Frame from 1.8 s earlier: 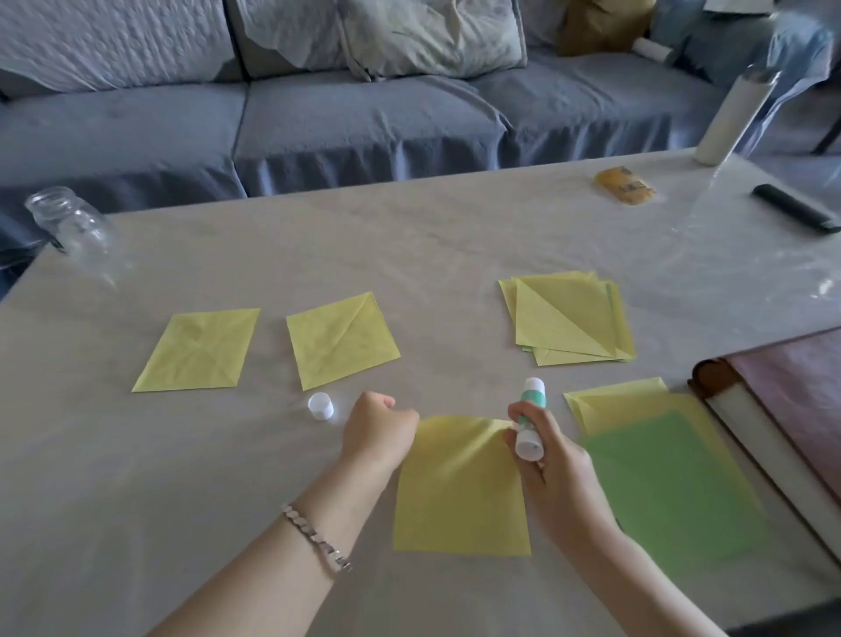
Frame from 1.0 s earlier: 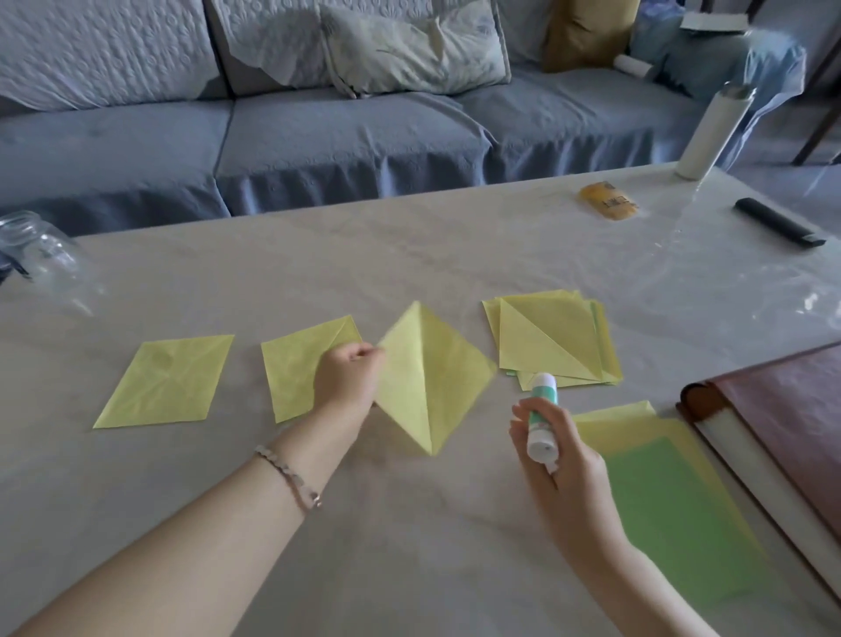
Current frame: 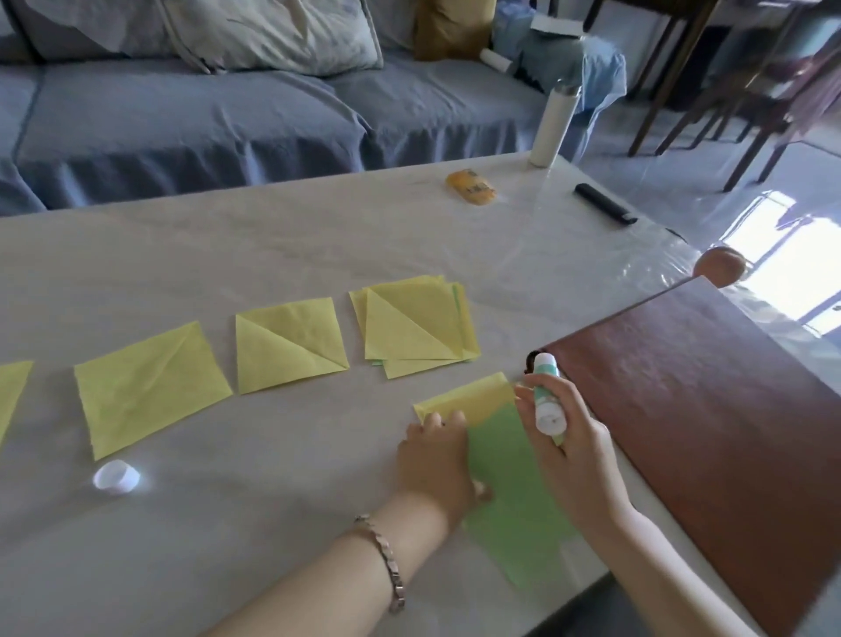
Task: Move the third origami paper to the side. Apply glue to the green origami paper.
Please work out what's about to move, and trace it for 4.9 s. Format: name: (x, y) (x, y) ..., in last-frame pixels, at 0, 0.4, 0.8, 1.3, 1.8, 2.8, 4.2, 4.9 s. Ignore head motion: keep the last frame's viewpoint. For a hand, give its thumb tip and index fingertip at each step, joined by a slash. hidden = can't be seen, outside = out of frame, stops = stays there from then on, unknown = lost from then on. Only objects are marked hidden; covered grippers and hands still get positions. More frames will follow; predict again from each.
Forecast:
green origami paper: (515, 486) (431, 426) (285, 535) (268, 540) stops
white and green glue stick: (547, 393) (519, 389) (350, 466) (319, 493) (247, 425) (237, 461) (255, 463) (244, 470)
left hand: (487, 480)/(461, 425) (395, 449)/(380, 422) (255, 566)/(269, 506) (255, 616)/(237, 585) (248, 600)/(256, 547) (255, 607)/(258, 547) (250, 600)/(249, 556) (250, 601)/(247, 555)
right hand: (513, 414)/(517, 388) (480, 411)/(485, 384) (329, 500)/(315, 476) (311, 528)/(290, 500) (210, 426)/(241, 437) (201, 469)/(239, 467) (222, 474)/(244, 472) (210, 483)/(238, 482)

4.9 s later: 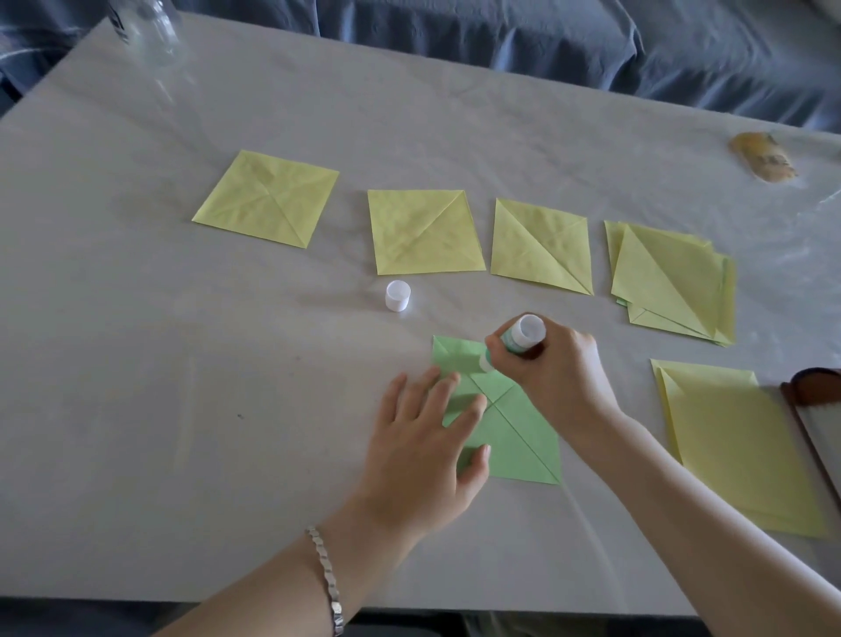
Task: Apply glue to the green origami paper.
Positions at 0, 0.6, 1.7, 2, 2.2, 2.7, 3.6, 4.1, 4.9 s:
white and green glue stick: (514, 340) (453, 316) (580, 372) (603, 377) (572, 397) (575, 375) (573, 399) (557, 404) (505, 332)
left hand: (478, 446)/(470, 410) (479, 443)/(470, 408) (481, 448)/(478, 408) (485, 450)/(486, 406) (486, 452)/(488, 407) (491, 461)/(510, 428) (495, 465)/(519, 446) (494, 464)/(523, 438) (453, 433)/(452, 415)
right hand: (485, 337)/(500, 348) (429, 310)/(454, 320) (556, 370)/(562, 379) (570, 378)/(575, 384) (542, 398)/(552, 404) (549, 374)/(554, 381) (543, 403)/(552, 411) (526, 408)/(535, 414) (479, 331)/(487, 337)

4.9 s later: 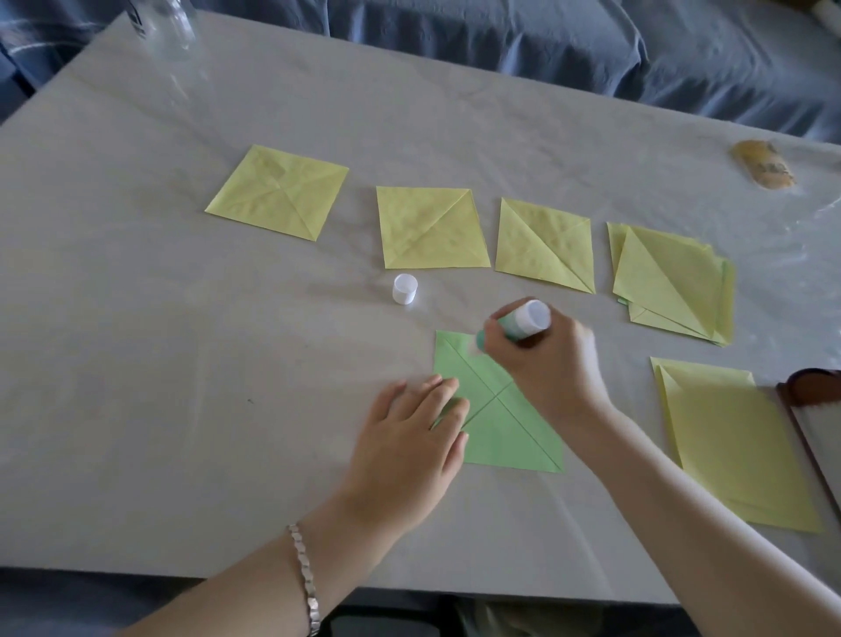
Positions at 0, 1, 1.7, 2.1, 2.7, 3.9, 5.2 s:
white and green glue stick: (510, 326) (524, 323) (524, 344) (512, 345) (561, 372) (509, 372) (508, 386)
left hand: (457, 424)/(455, 407) (456, 427)/(455, 412) (452, 431)/(459, 407) (459, 427)/(452, 414) (459, 428)/(452, 417) (449, 433)/(445, 432) (445, 444)/(449, 444)
right hand: (485, 324)/(492, 330) (496, 321)/(506, 329) (498, 342)/(508, 348) (483, 347)/(493, 352) (535, 371)/(545, 377) (485, 371)/(498, 375) (482, 386)/(494, 392)

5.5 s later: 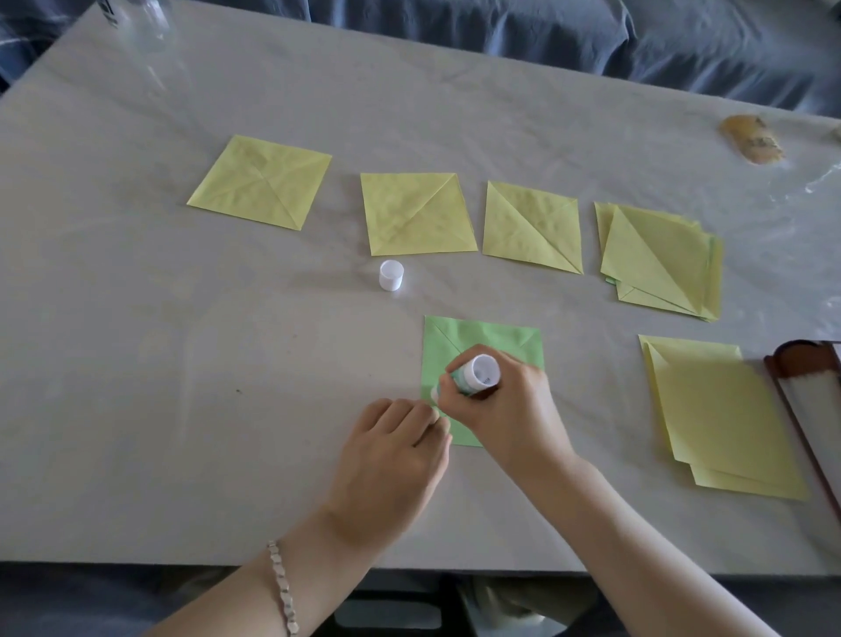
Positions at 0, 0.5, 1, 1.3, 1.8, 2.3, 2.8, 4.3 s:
white and green glue stick: (467, 378) (592, 396) (488, 386) (468, 395) (566, 412) (501, 358) (458, 376) (582, 410)
left hand: (435, 419)/(435, 425) (443, 427)/(436, 430) (433, 426)/(423, 440) (430, 429)/(421, 442) (428, 429)/(418, 446) (415, 425)/(417, 372) (415, 427)/(422, 371) (433, 438)/(435, 375)
right hand: (441, 381)/(456, 385) (565, 397)/(572, 404) (459, 388)/(473, 395) (443, 396)/(456, 401) (539, 413)/(549, 419) (473, 358)/(486, 366) (429, 375)/(445, 386) (543, 410)/(551, 413)

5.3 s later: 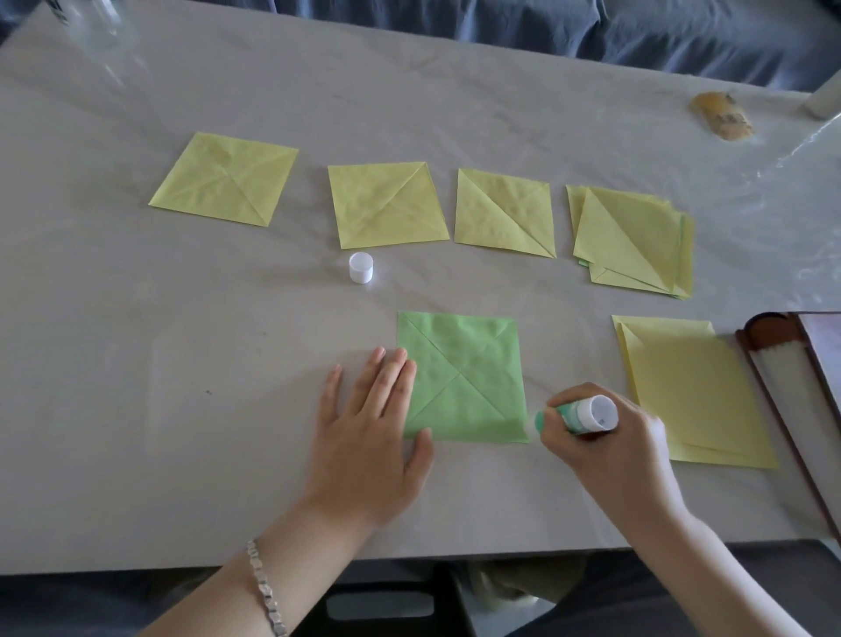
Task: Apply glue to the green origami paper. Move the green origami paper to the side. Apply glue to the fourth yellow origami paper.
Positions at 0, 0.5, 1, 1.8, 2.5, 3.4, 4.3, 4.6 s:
green origami paper: (460, 376) (460, 376) (459, 381) (283, 268) (181, 279) stops
yellow origami paper: (689, 387) (689, 387) (689, 387) (689, 387) (689, 387) (682, 390) (463, 337) (444, 385)
white and green glue stick: (572, 418) (581, 406) (594, 328) (534, 291) (508, 299) (820, 369) (525, 353) (509, 398)
left hand: (420, 426)/(403, 370) (422, 412)/(406, 373) (464, 310)/(463, 306) (187, 232)/(189, 237) (266, 258)/(262, 240) (646, 360)/(648, 315) (415, 359)/(421, 285) (404, 385)/(402, 354)
right hand: (535, 418)/(547, 424) (545, 406)/(557, 414) (573, 315)/(571, 318) (511, 275)/(510, 279) (487, 294)/(490, 291) (791, 364)/(792, 339) (518, 386)/(507, 351) (507, 427)/(489, 398)

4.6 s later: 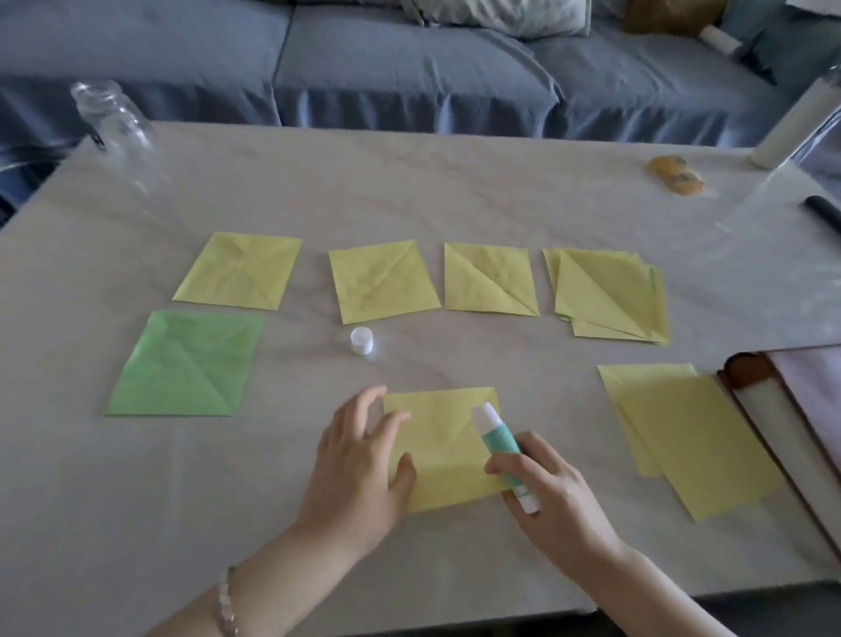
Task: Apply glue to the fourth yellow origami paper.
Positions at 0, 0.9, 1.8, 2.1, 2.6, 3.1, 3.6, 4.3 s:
yellow origami paper: (443, 448) (456, 463) stops
white and green glue stick: (505, 456) (473, 376) (418, 383) (432, 383) (506, 385) (510, 376) (429, 403) (494, 407)
left hand: (405, 451)/(402, 420) (436, 493)/(417, 456) (437, 492)/(418, 457) (436, 495)/(418, 459) (436, 495)/(419, 459) (435, 492)/(412, 460) stops
right hand: (507, 485)/(485, 459) (467, 359)/(454, 377) (393, 382)/(424, 394) (407, 381)/(438, 392) (485, 381)/(498, 396) (505, 360)/(486, 379) (410, 402)/(414, 419) (473, 406)/(484, 416)

